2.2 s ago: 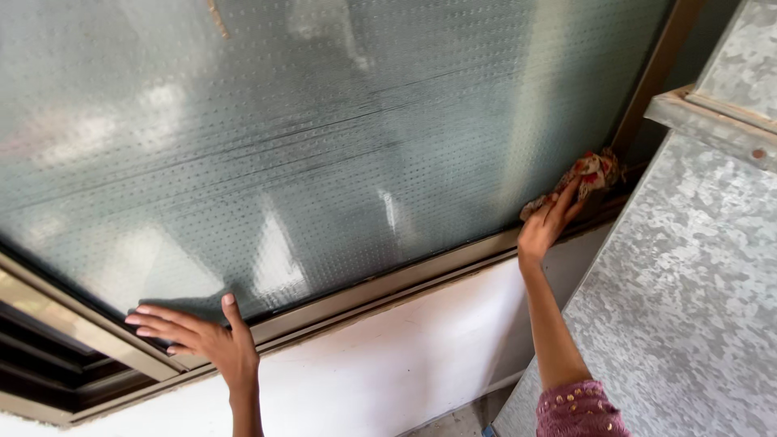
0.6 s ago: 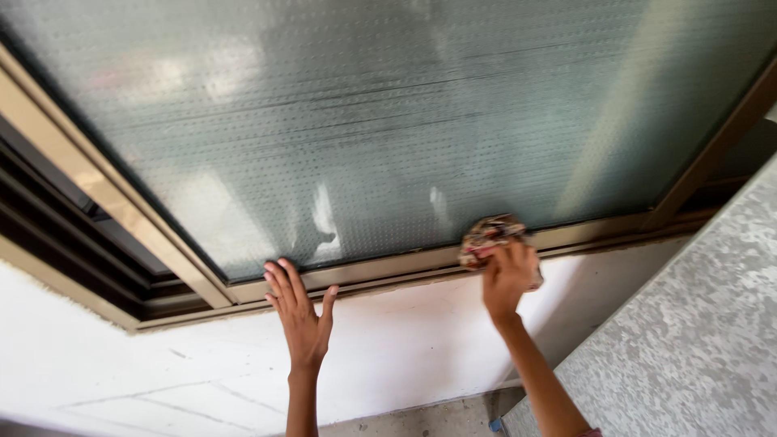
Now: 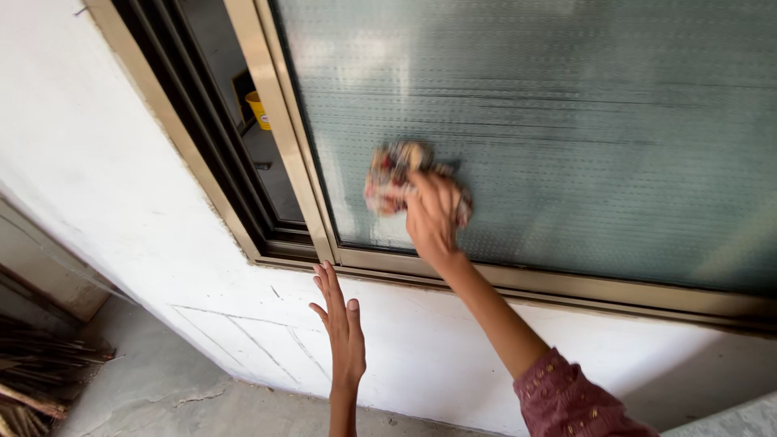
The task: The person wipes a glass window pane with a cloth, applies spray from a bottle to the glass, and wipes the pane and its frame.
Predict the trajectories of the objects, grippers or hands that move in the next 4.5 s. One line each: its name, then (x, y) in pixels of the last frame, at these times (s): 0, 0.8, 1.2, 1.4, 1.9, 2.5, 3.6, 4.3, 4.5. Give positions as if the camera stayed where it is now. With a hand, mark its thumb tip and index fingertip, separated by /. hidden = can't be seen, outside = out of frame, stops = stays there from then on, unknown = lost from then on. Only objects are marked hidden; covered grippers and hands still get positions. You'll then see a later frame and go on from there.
floral cloth: (401, 180) (406, 233) (459, 227) (494, 262) (622, 319) (578, 353) (629, 414) (715, 384) (714, 389)
left hand: (353, 296)/(327, 262) (362, 299)/(340, 266) (412, 294)/(398, 259) (435, 292)/(425, 256) (535, 320)/(526, 285) (533, 322)/(544, 313) (594, 346)/(595, 328) (573, 313)/(569, 272) (569, 312)/(567, 274)
right hand: (408, 195)/(405, 196) (424, 262)/(418, 257) (475, 253)/(469, 250) (517, 287)/(508, 281) (645, 311)/(649, 298) (619, 358)/(614, 350) (710, 348)/(715, 327) outside outside

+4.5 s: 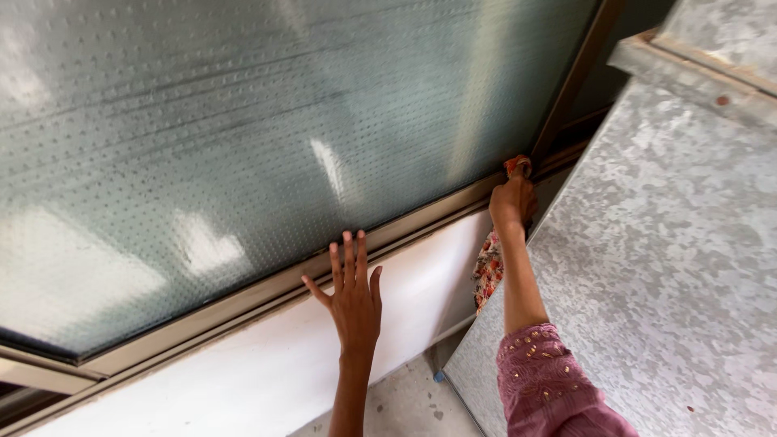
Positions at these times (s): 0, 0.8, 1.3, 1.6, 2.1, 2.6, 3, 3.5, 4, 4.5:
floral cloth: (490, 255) (472, 276) (452, 278) (326, 363) (403, 301) (406, 301) (344, 337) (229, 397) (181, 400) (316, 352)
left hand: (378, 267)/(359, 237) (379, 266)/(366, 239) (341, 288)/(340, 248) (239, 328)/(230, 292) (232, 328)/(223, 302) (239, 329)/(226, 305) (213, 347)/(201, 324) outside/(76, 418) outside/(59, 416) (118, 407)/(94, 384)
right hand: (510, 188)/(519, 171) (510, 185)/(516, 179) (400, 241)/(413, 212) (323, 284)/(325, 255) (394, 218)/(403, 198) (388, 232)/(378, 219) (316, 266)/(296, 257) (168, 333)/(134, 323) (124, 339)/(100, 336) (301, 274)/(303, 269)

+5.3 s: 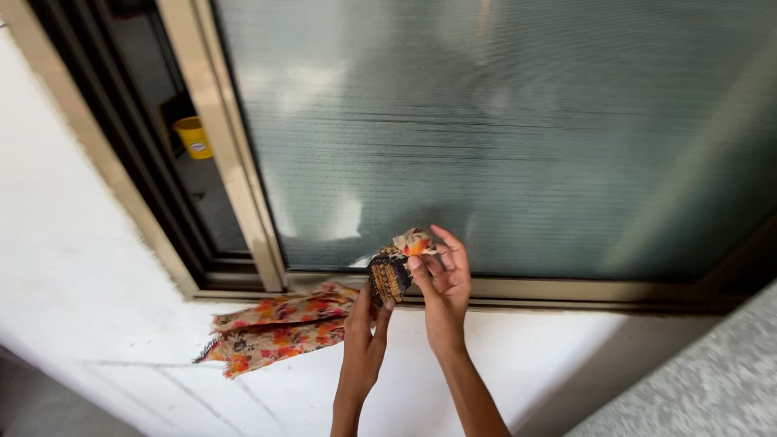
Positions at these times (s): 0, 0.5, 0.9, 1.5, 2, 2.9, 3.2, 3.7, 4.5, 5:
floral cloth: (334, 311) (652, 269) outside hidden (669, 246) (408, 370) (349, 363) (253, 400) (252, 365) (187, 199)
grey spray bottle: hidden hidden hidden hidden outside (475, 414) (425, 415) (341, 414) (323, 378) (293, 226)
left hand: (392, 302)/(377, 283) (568, 214)/(581, 171) unknown
right hand: (413, 260)/(431, 230) outside unknown

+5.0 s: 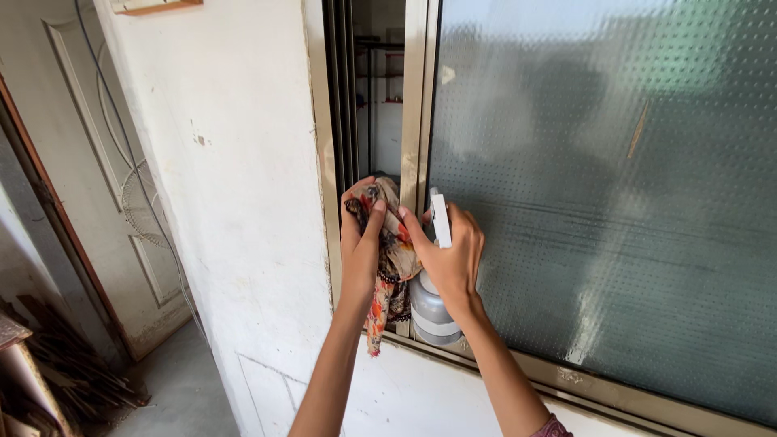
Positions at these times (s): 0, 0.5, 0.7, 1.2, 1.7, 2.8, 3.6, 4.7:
floral cloth: (388, 249) (390, 119) (399, 71) (396, 3) (401, 112) (403, 428) outside outside
grey spray bottle: (435, 289) (446, 134) (457, 64) outside (493, 175) outside outside outside
left hand: (377, 202)/(372, 182) (377, 20)/(372, 10) outside outside outside (399, 373)/(395, 370) (461, 411)/(459, 413) outside
right hand: (406, 213)/(426, 223) (409, 26)/(431, 51) outside outside (438, 69)/(467, 86) (433, 400)/(453, 409) outside outside

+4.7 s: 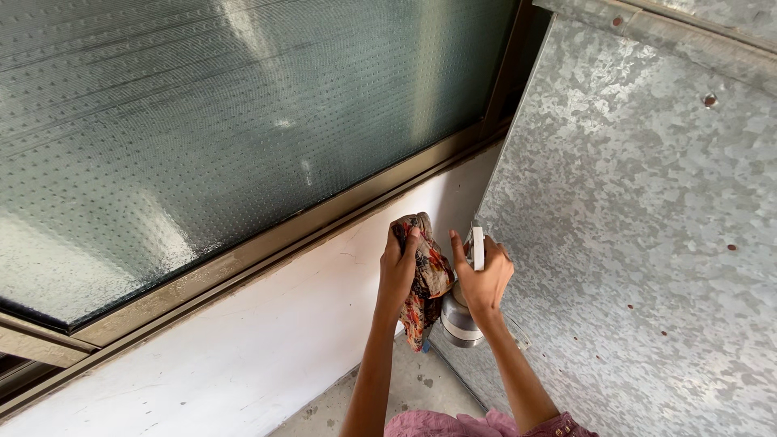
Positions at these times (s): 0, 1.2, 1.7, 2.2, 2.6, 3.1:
floral cloth: (424, 277) (383, 252) (472, 90) outside outside outside
grey spray bottle: (465, 303) (446, 269) (593, 125) outside outside hidden
left hand: (415, 229)/(414, 228) (361, 216)/(366, 218) (454, 4)/outside outside outside outside
right hand: (453, 236)/(468, 253) (445, 210)/(457, 231) outside unknown

